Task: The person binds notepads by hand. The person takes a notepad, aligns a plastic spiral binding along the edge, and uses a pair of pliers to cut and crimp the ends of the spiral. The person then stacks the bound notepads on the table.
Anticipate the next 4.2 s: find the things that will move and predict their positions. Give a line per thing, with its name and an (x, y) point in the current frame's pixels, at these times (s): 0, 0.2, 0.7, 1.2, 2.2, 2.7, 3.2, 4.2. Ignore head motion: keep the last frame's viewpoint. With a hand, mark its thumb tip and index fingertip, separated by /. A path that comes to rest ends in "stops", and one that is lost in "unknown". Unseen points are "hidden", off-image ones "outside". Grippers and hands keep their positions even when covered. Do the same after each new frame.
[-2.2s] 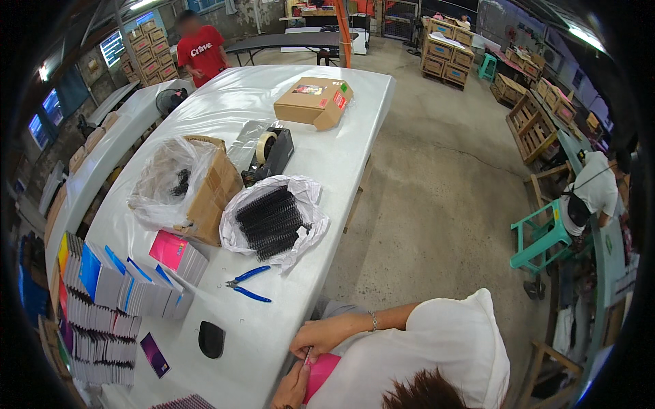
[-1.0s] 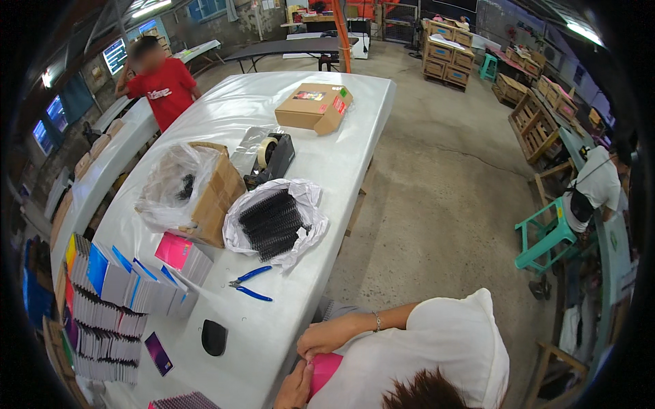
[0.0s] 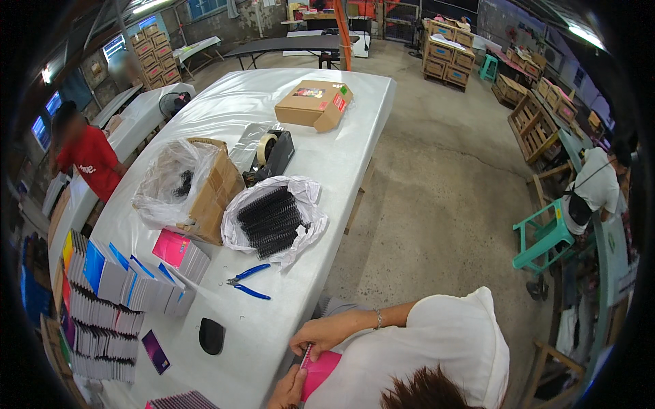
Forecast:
pink notepad: (319, 371) (320, 369) (321, 372) (320, 370) (298, 356) (291, 343) (302, 336) (318, 339)
black spiral coil: (307, 354) (307, 354) (307, 354) (307, 354) (293, 330) (290, 318) (304, 311) (321, 317)
left hand: (306, 368)/(309, 360) (307, 368)/(311, 359) (307, 368)/(311, 360) (307, 368)/(311, 361) (287, 353)/(288, 344) (286, 344)/(277, 332) (293, 330)/(290, 325) (311, 326)/(313, 317)
right hand: (309, 360)/(308, 355) (312, 359)/(305, 353) (312, 362)/(307, 356) (308, 364)/(305, 358) (296, 342)/(289, 337) (291, 328)/(285, 321) (303, 322)/(297, 313) (321, 325)/(319, 316)

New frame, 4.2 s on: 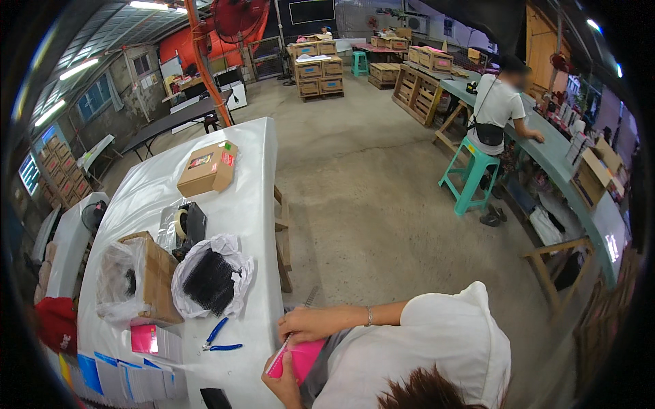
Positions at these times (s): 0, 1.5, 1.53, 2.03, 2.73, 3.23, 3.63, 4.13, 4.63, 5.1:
pink notepad: (299, 358) (276, 365) (274, 368) (257, 400) (251, 391) (249, 392) (251, 400) (250, 405) stops
black spiral coil: (289, 338) (271, 324) (267, 327) (249, 353) (244, 360) (242, 363) stops
left hand: (286, 351)/(284, 343) (266, 370)/(255, 371) (267, 373)/(255, 373) (254, 407)/(246, 408) (253, 396)/(243, 399) (249, 393)/(241, 395) (249, 399)/(239, 403) stops
right hand: (293, 345)/(286, 339) (273, 356)/(267, 353) (272, 359)/(265, 356) (258, 390)/(251, 388) (251, 388)/(238, 389) (247, 385)/(239, 389) (254, 392)/(239, 392) (250, 396)/(240, 394) stops

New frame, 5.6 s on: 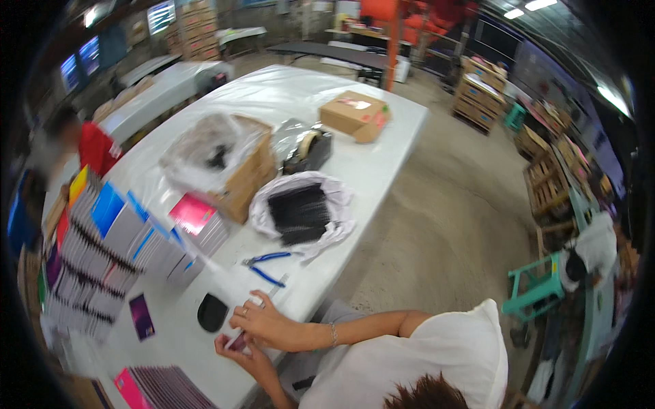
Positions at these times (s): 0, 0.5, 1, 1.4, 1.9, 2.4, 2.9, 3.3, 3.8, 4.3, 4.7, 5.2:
pink notepad: (242, 340) (245, 331) (248, 339) (247, 345) (254, 340) (254, 340) (255, 337) (253, 339) (244, 329) (242, 331) (234, 339) (220, 348)
black spiral coil: (266, 305) (256, 312) (254, 329) (256, 338) (264, 337) (259, 336) (256, 332) (257, 337) (239, 323) (236, 324) (229, 333) (210, 346)
black curved rubber pad: (212, 313) (212, 313) (212, 313) (214, 308) (245, 330) (239, 332) (239, 319) (237, 327) (224, 305) stops
blue-handled pliers: (264, 266) (264, 266) (264, 266) (264, 266) (264, 266) (264, 266) (264, 266) (264, 266) (264, 266) (267, 260) (256, 325) (248, 366)
left hand: (247, 331)/(221, 331) (250, 327)/(239, 324) (242, 342)/(226, 335) (241, 349)/(223, 335) (246, 342)/(223, 323) (247, 342)/(224, 324) (246, 342)/(218, 321) (244, 341)/(215, 320) (236, 337)/(225, 328) (226, 336)/(225, 335) (226, 343)/(220, 339) (220, 357)/(212, 354)
right hand: (249, 332)/(243, 328) (248, 325)/(242, 324) (243, 312)/(225, 299) (225, 321)/(206, 311) (253, 324)/(235, 325) (246, 324)/(227, 322) (245, 321)/(229, 319) (245, 332)/(227, 327) (245, 288)/(229, 265) (275, 273)/(268, 247) (273, 337)/(253, 311) (269, 377)/(237, 361)

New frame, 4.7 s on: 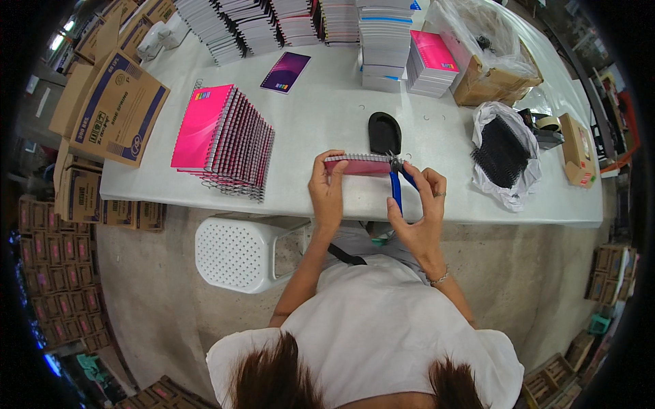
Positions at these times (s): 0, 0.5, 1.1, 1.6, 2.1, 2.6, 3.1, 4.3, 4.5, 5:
pink notepad: (360, 166) (350, 161) (353, 160) (349, 164) (188, 121) (193, 129) (199, 123) stops
black spiral coil: (366, 157) (349, 149) (349, 150) (344, 153) (160, 99) (172, 118) (181, 115) stops
blue-handled pliers: (400, 178) (357, 202) (348, 206) (360, 220) (437, 153) (434, 151) (443, 155) stops
pink notepad: (434, 51) (434, 51) (434, 51) (434, 51) (434, 51) (434, 51) (434, 51) (431, 48) (433, 48) (468, 74)
left hand: (343, 162)/(340, 154) (330, 167)/(325, 156) (323, 175)/(322, 159) (323, 180)/(322, 161) (163, 132)/(153, 134) (170, 142)/(170, 150) (165, 141)/(175, 136) (167, 237)/(154, 201) (178, 215)/(179, 178) (388, 123)/(393, 108)
right hand: (394, 201)/(410, 165) (352, 227)/(354, 187) (344, 230)/(342, 192) (371, 204)/(343, 195) (434, 161)/(438, 140) (432, 161)/(437, 142) (453, 122)/(457, 106) (440, 70)/(438, 59) (443, 71)/(437, 57) (462, 121)/(472, 103)

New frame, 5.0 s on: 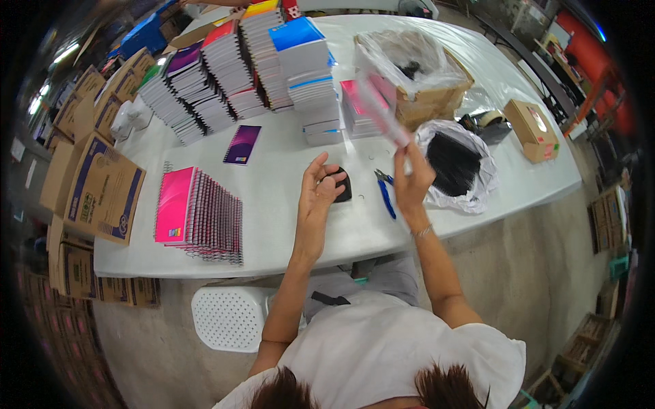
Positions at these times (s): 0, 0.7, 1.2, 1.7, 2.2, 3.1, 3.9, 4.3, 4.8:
black curved rubber pad: (341, 186) (341, 186) (341, 186) (341, 186) (341, 186) (341, 186) (341, 186) (341, 186) (341, 206)
pink notepad: (383, 110) (326, 217) (321, 217) (320, 217) (320, 217) (318, 218) (317, 214) (297, 222) (299, 227)
black spiral coil: hidden hidden hidden (418, 190) (386, 208) (376, 208) (380, 202) (366, 232) (363, 238)
left hand: (321, 177)/(326, 162) (319, 225)/(319, 211) (356, 221)/(330, 211) (354, 217)/(333, 211) (353, 220)/(336, 211) (345, 214)/(332, 206) (329, 214)/(307, 204) (312, 226)/(287, 207) (324, 233)/(275, 197)
right hand: (395, 151)/(399, 133) (459, 176)/(462, 164) (467, 168)/(466, 162) (418, 168)/(422, 141) (366, 215)/(362, 204) (358, 211)/(358, 203) (349, 212)/(349, 204) (346, 202)/(336, 180) (352, 203)/(329, 189)

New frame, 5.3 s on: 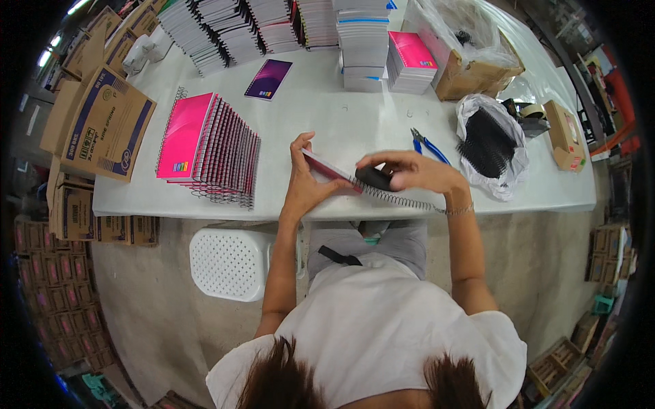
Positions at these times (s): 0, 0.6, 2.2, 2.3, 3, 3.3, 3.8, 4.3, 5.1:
black curved rubber pad: (377, 179) (375, 175) (347, 159) (348, 151) (343, 134) stops
blue-handled pliers: (426, 146) (426, 146) (426, 146) (426, 146) (426, 146) (421, 149) (354, 193) (339, 199) (376, 173)
pink notepad: (332, 173) (333, 172) (339, 172) (339, 170) (350, 160) (354, 158) (362, 161) (361, 163) (306, 136)
black spiral coil: (395, 199) (380, 193) (362, 178) (355, 174) (355, 150) (357, 141) (364, 150) (365, 151) (300, 111)
left hand: (351, 187)/(308, 135) (354, 188)/(305, 126) (354, 184)/(318, 131) (355, 184)/(318, 131) (347, 162)/(320, 135) (329, 156)/(326, 150) (333, 165)/(335, 157) (331, 172)/(335, 157) (271, 153)/(256, 127)
right hand: (375, 184)/(360, 162) (372, 187)/(355, 164) (348, 154)/(333, 145) (348, 149)/(333, 141) (371, 139)/(382, 105) (416, 162)/(430, 137) (354, 207)/(360, 168) (345, 214)/(345, 179) (384, 182)/(379, 155)

